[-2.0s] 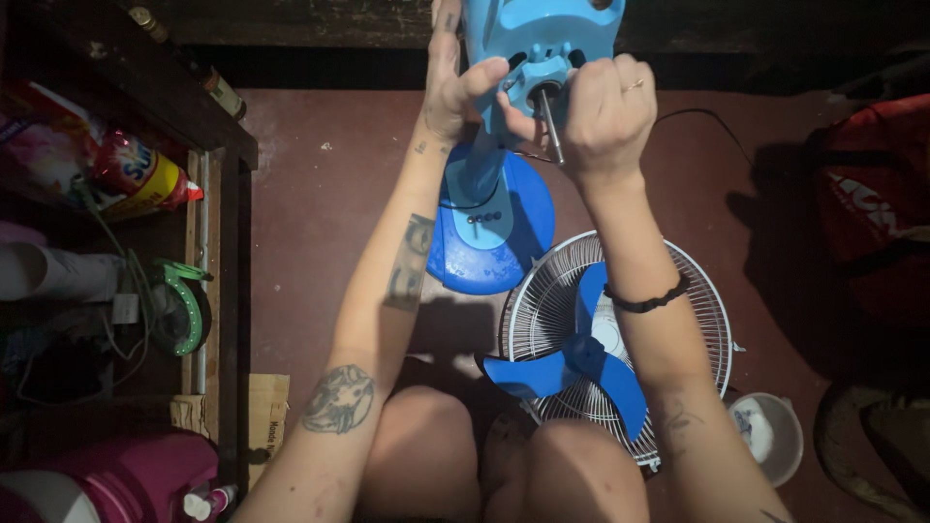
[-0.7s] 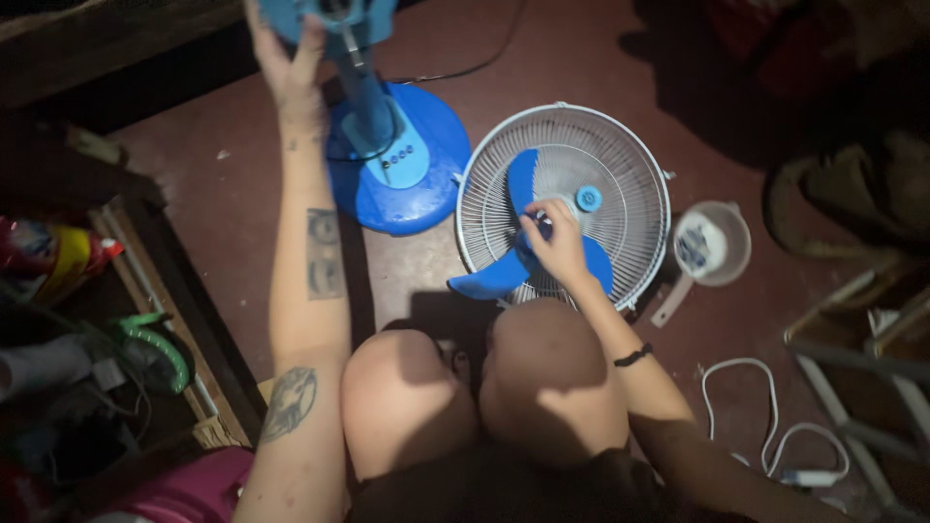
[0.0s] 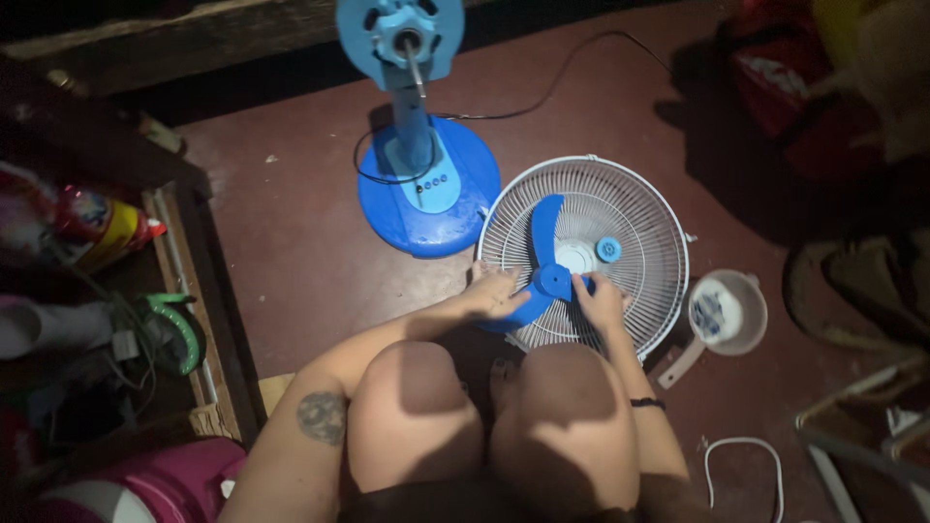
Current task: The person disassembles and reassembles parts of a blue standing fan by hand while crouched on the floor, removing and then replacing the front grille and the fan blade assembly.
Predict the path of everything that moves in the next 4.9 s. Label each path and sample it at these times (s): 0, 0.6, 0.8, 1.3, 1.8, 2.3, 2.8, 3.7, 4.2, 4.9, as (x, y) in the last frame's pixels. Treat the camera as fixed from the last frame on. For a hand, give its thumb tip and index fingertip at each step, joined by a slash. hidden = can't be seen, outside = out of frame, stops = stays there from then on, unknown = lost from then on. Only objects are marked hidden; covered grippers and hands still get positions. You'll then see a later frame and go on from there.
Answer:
blue three-blade fan propeller: (552, 280) (525, 232) (470, 188) (345, 153) (341, 117) (342, 112) (344, 115) (345, 110) (332, 107) (311, 112)
left hand: (529, 294)/(516, 263) (499, 257)/(500, 239) (454, 226)/(451, 203) (394, 178)/(355, 137) (395, 146)/(353, 101) (391, 131)/(343, 75) (379, 140)/(299, 6) (376, 120)/(309, 5) unknown
right hand: (573, 277)/(580, 277) (568, 219)/(579, 221) (529, 167)/(543, 166) (431, 116)/(445, 112) (436, 82)/(456, 79) (437, 73)/(456, 69) (408, 105)/(429, 65) (418, 125)/(400, 4) (416, 142)/(426, 72) (430, 142)/(439, 103)

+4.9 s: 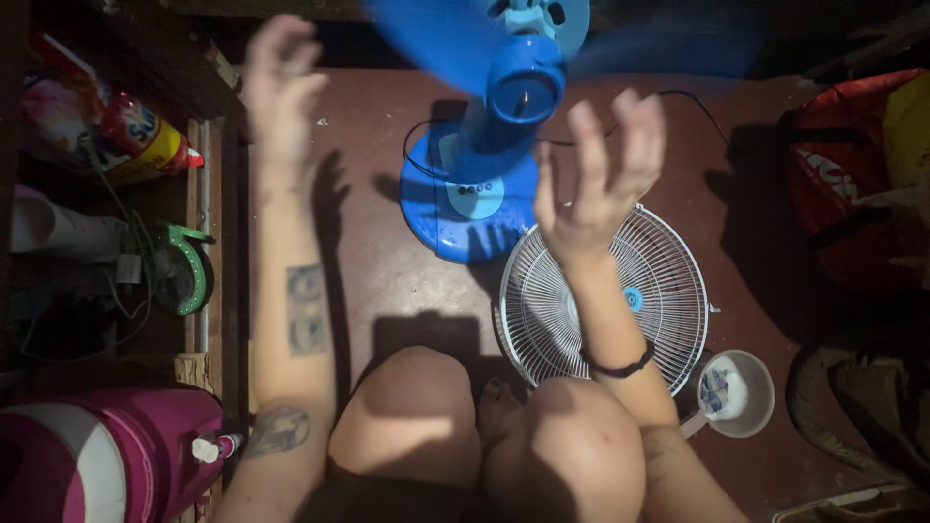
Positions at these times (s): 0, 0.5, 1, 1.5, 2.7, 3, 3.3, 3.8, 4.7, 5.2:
blue three-blade fan propeller: (525, 84) (520, 84) (525, 74) (522, 76) (569, 89) (567, 97) (573, 95) (587, 110) (622, 91) (611, 91)
blue fan stand with motor head: (477, 145) (468, 142) (478, 134) (478, 139) (473, 124) (489, 117) (499, 109) (496, 125) (466, 131) (469, 132)
left hand: (316, 84)/(295, 24) (462, 116)/(463, 92) (487, 123)/(478, 104) (502, 132)/(496, 99) (516, 86)/(515, 31) (520, 66)/(518, 49) (532, 70)/(547, 23) (489, 29)/outside (497, 126)/(486, 103) unknown
right hand: (548, 143)/(581, 109) (597, 111)/(590, 77) (522, 168)/(548, 129) (504, 112)/(537, 59) (535, 143)/(617, 62) (536, 138)/(606, 58) (530, 133)/(610, 61) (563, 131)/(631, 98) (586, 153)/(674, 70) (586, 138)/(658, 69)

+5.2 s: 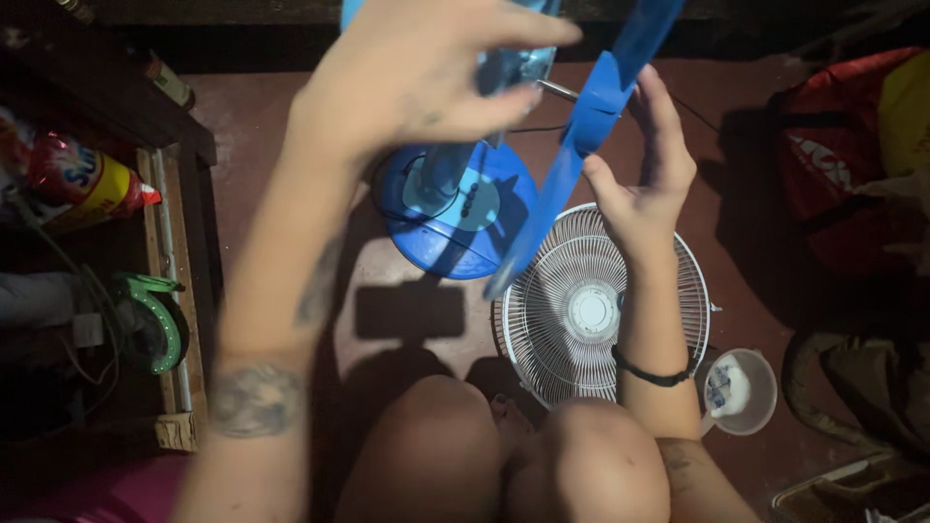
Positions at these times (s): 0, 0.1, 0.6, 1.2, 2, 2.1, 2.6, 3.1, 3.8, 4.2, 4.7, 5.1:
blue three-blade fan propeller: (599, 105) (597, 110) (595, 106) (597, 104) (595, 104) (584, 100) (565, 91) (554, 90) (555, 101) (579, 107) stops
small light blue blade cap: (638, 302) (638, 302) (638, 302) (638, 302) (638, 302) (638, 302) (638, 302) (638, 302) (638, 302) (638, 302) (659, 302) (648, 308)
blue fan stand with motor head: (450, 153) (456, 146) (477, 153) (478, 154) (489, 157) (488, 159) (484, 147) (440, 139) (475, 125) (482, 143) stops
right hand: (574, 153)/(647, 81) (574, 156)/(649, 80) (578, 152)/(646, 71) (576, 120)/(619, 89) (589, 114)/(620, 84) (586, 104)/(609, 86) (545, 145)/(606, 76) (562, 121)/(592, 64) (538, 129)/(589, 110) (540, 175)/(605, 145) (640, 300)/(673, 293) (639, 319)/(680, 311)

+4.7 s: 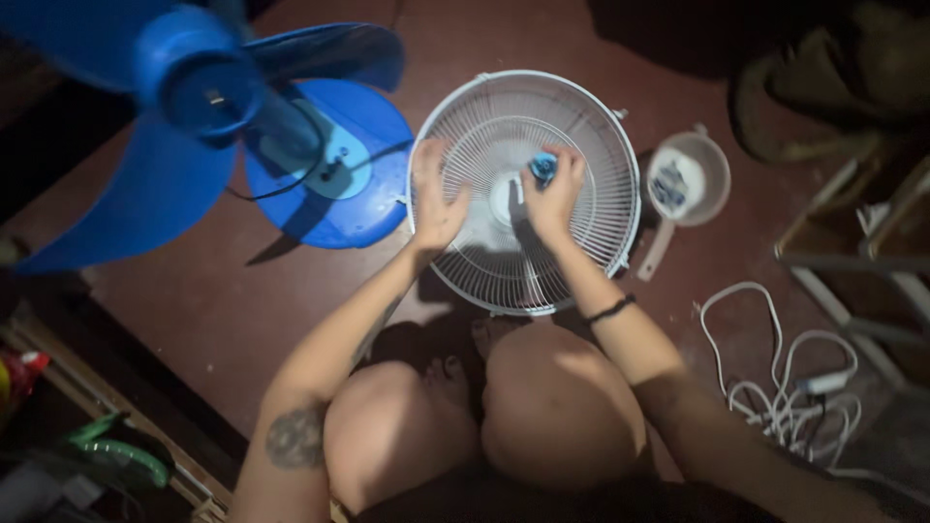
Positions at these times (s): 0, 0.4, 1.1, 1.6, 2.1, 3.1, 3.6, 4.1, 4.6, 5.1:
blue three-blade fan propeller: (201, 84) (201, 84) (201, 84) (201, 84) (201, 84) (201, 84) (148, 20) (111, 27) (54, 12) outside
small light blue blade cap: (542, 166) (552, 169) (417, 151) (69, 95) (35, 57) (58, 53) (60, 70) (67, 74) (24, 59) (136, 105)
left hand: (460, 186)/(441, 145) (548, 189)/(544, 155) (403, 143)/(413, 130) (236, 129)/(131, 90) (196, 19)/outside (133, 120)/(9, 76) outside outside outside outside
right hand: (521, 176)/(544, 151) (543, 188)/(574, 156) (427, 170)/(436, 126) (204, 114)/(161, 67) (178, 88)/(128, 38) (207, 109)/(162, 42) (192, 113)/(165, 54) (176, 114)/(175, 41) (164, 86)/(116, 29) (211, 119)/(205, 62)

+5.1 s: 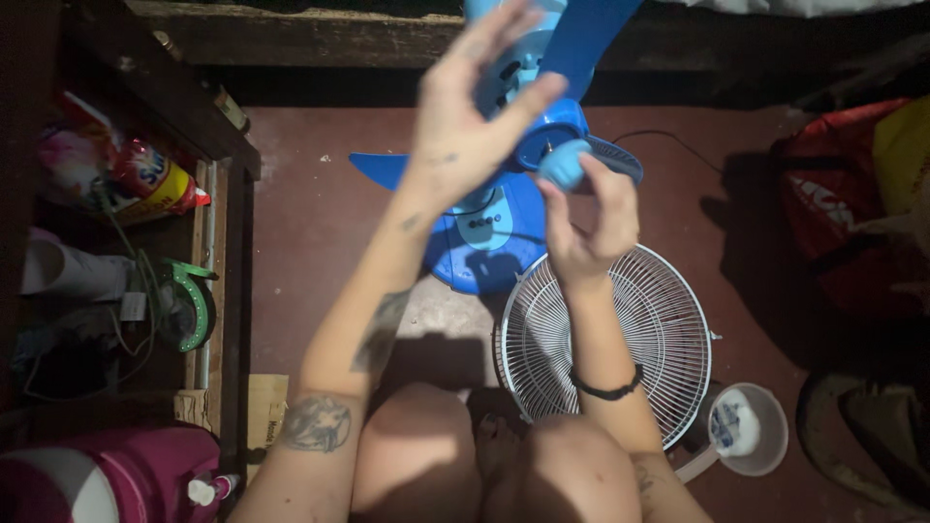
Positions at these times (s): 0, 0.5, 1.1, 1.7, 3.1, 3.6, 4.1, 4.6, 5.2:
blue three-blade fan propeller: (552, 134) (552, 134) (554, 129) (570, 127) (615, 310) (605, 311) (596, 311) stops
small light blue blade cap: (564, 164) (604, 165) hidden hidden hidden hidden (601, 373) stops
blue fan stand with motor head: (482, 174) (473, 155) (486, 156) (495, 159) (492, 142) (485, 140) (479, 148) (486, 146) (488, 146)
left hand: (554, 81)/(531, 11) (484, 97)/(546, 38) (514, 104)/(549, 93) (536, 103)/(553, 89) (515, 113)/(567, 35) (510, 97)/(543, 50) (511, 107)/(516, 52) (527, 108)/(525, 46) (522, 102)/(539, 34)
right hand: (544, 175)/(584, 155) (557, 149)/(606, 124) (505, 128)/(595, 87) (523, 127)/(610, 93) (596, 302)/(625, 307) (584, 305)/(632, 310) (553, 118)/(580, 73) (567, 100)/(570, 69) (569, 101)/(579, 62)

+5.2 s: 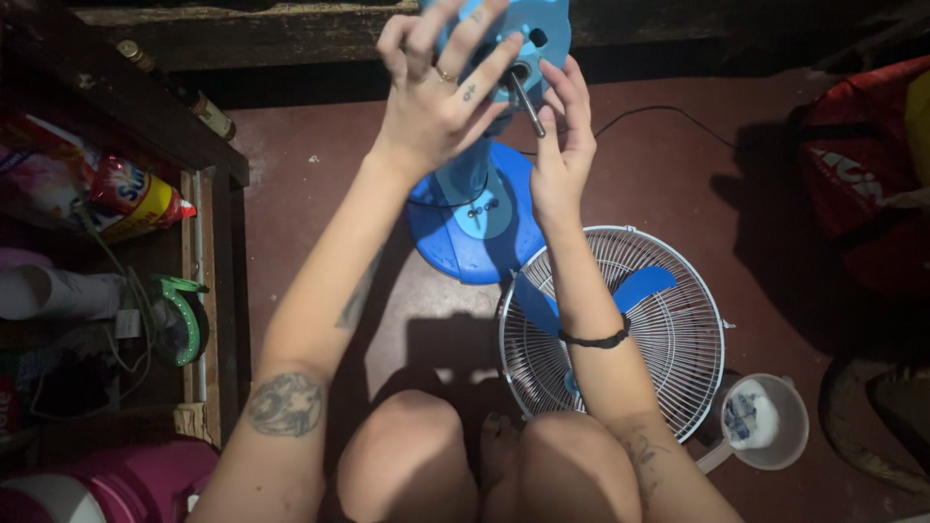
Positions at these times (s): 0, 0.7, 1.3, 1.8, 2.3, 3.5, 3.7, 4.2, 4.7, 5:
left hand: (494, 110)/(504, 42) (499, 105)/(497, 54) (514, 97)/(489, 68) (488, 140)/(479, 115) (462, 129)/(481, 115) (459, 133)/(481, 84) (459, 141)/(477, 118) (484, 122)/(481, 65) (508, 139)/(488, 130) (473, 137)/(482, 115)
right hand: (542, 107)/(549, 67) (549, 109)/(557, 71) (543, 108)/(547, 77) (539, 106)/(551, 65) (543, 109)/(547, 70) (526, 125)/(542, 82) (525, 123)/(541, 78) (533, 119)/(545, 77) (534, 117)/(555, 66) (534, 125)/(554, 73)

